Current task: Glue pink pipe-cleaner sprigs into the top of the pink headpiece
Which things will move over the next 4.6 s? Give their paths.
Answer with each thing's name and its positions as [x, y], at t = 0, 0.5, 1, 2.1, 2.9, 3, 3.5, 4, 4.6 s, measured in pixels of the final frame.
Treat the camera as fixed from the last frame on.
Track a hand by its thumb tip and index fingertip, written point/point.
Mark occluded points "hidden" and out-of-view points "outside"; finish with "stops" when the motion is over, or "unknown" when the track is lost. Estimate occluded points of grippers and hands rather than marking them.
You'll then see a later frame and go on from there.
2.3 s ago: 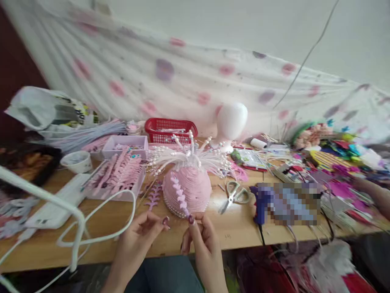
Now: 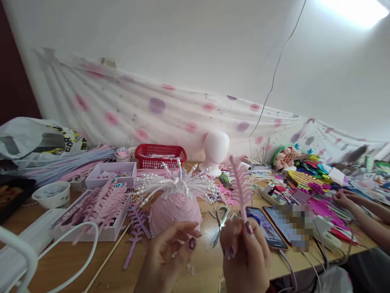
pink pipe-cleaner sprig: [240, 186] [150, 238] [158, 260] [146, 255] [160, 182] [166, 179] [173, 173] stops
left hand: [192, 239]/[193, 226] [171, 249]/[165, 231] [165, 254]/[169, 249] [159, 252]/[163, 246] [168, 193]/[171, 189] [170, 186]/[171, 182] [173, 183]/[173, 178] [175, 183]/[173, 178] [175, 183]/[171, 180]
right hand: [245, 226]/[234, 240] [173, 272]/[163, 289] [172, 255]/[167, 268] [174, 256]/[171, 276] [188, 245]/[183, 242] [188, 244]/[183, 242] [188, 241]/[183, 241] [191, 238]/[185, 239] [190, 239]/[185, 238]

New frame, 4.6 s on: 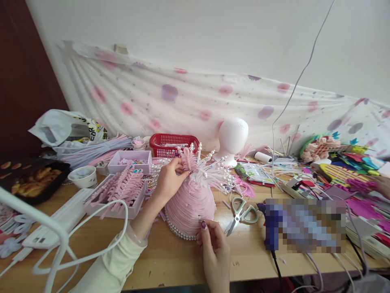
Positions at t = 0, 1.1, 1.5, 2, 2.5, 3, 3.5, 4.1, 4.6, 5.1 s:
pink pipe-cleaner sprig: [186, 160] [179, 199] [177, 189] [166, 159] [181, 158] [173, 164] [170, 167] [173, 173] [176, 187] [174, 164]
left hand: [189, 171]/[185, 168] [181, 208]/[180, 212] [184, 190]/[183, 196] [176, 164]/[173, 166] [184, 165]/[184, 164] [180, 171]/[178, 167] [176, 183]/[172, 171] [180, 185]/[168, 174] [182, 190]/[171, 180] [181, 174]/[181, 173]
right hand: [204, 226]/[199, 224] [185, 221]/[178, 224] [185, 214]/[183, 224] [193, 199]/[191, 209] [200, 198]/[198, 207] [183, 186]/[179, 194] [177, 191]/[176, 198] [179, 192]/[180, 203] [186, 199]/[186, 209] [194, 195]/[190, 209]

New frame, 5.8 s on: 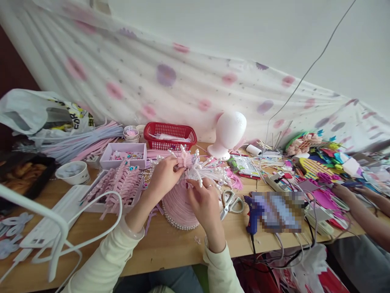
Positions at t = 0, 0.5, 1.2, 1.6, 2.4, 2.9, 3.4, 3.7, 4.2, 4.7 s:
pink pipe-cleaner sprig: [183, 159] [185, 157] [184, 157] [184, 157] [184, 158] [178, 161] [179, 162] [175, 165] [183, 169] [189, 172]
left hand: [182, 167]/[182, 168] [183, 165]/[186, 164] [182, 161]/[185, 161] [183, 160]/[186, 162] [181, 160]/[183, 160] [167, 164]/[174, 157] [175, 163]/[177, 161] [164, 168]/[167, 166] [177, 170]/[181, 166] [184, 174]/[189, 170]

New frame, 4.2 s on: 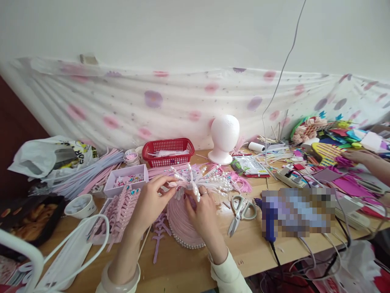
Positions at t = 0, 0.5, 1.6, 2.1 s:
pink pipe-cleaner sprig: [180, 184] [187, 186] [187, 181] [182, 193]
left hand: [174, 187]/[177, 182] [181, 190]/[185, 185] [183, 185]/[185, 187] [174, 211]/[169, 206]

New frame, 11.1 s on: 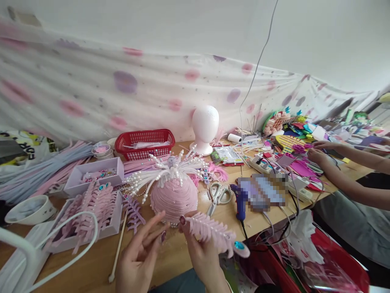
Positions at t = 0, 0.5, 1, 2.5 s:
pink pipe-cleaner sprig: hidden [218, 239] hidden [147, 239]
left hand: [167, 237]/[160, 215] outside unknown

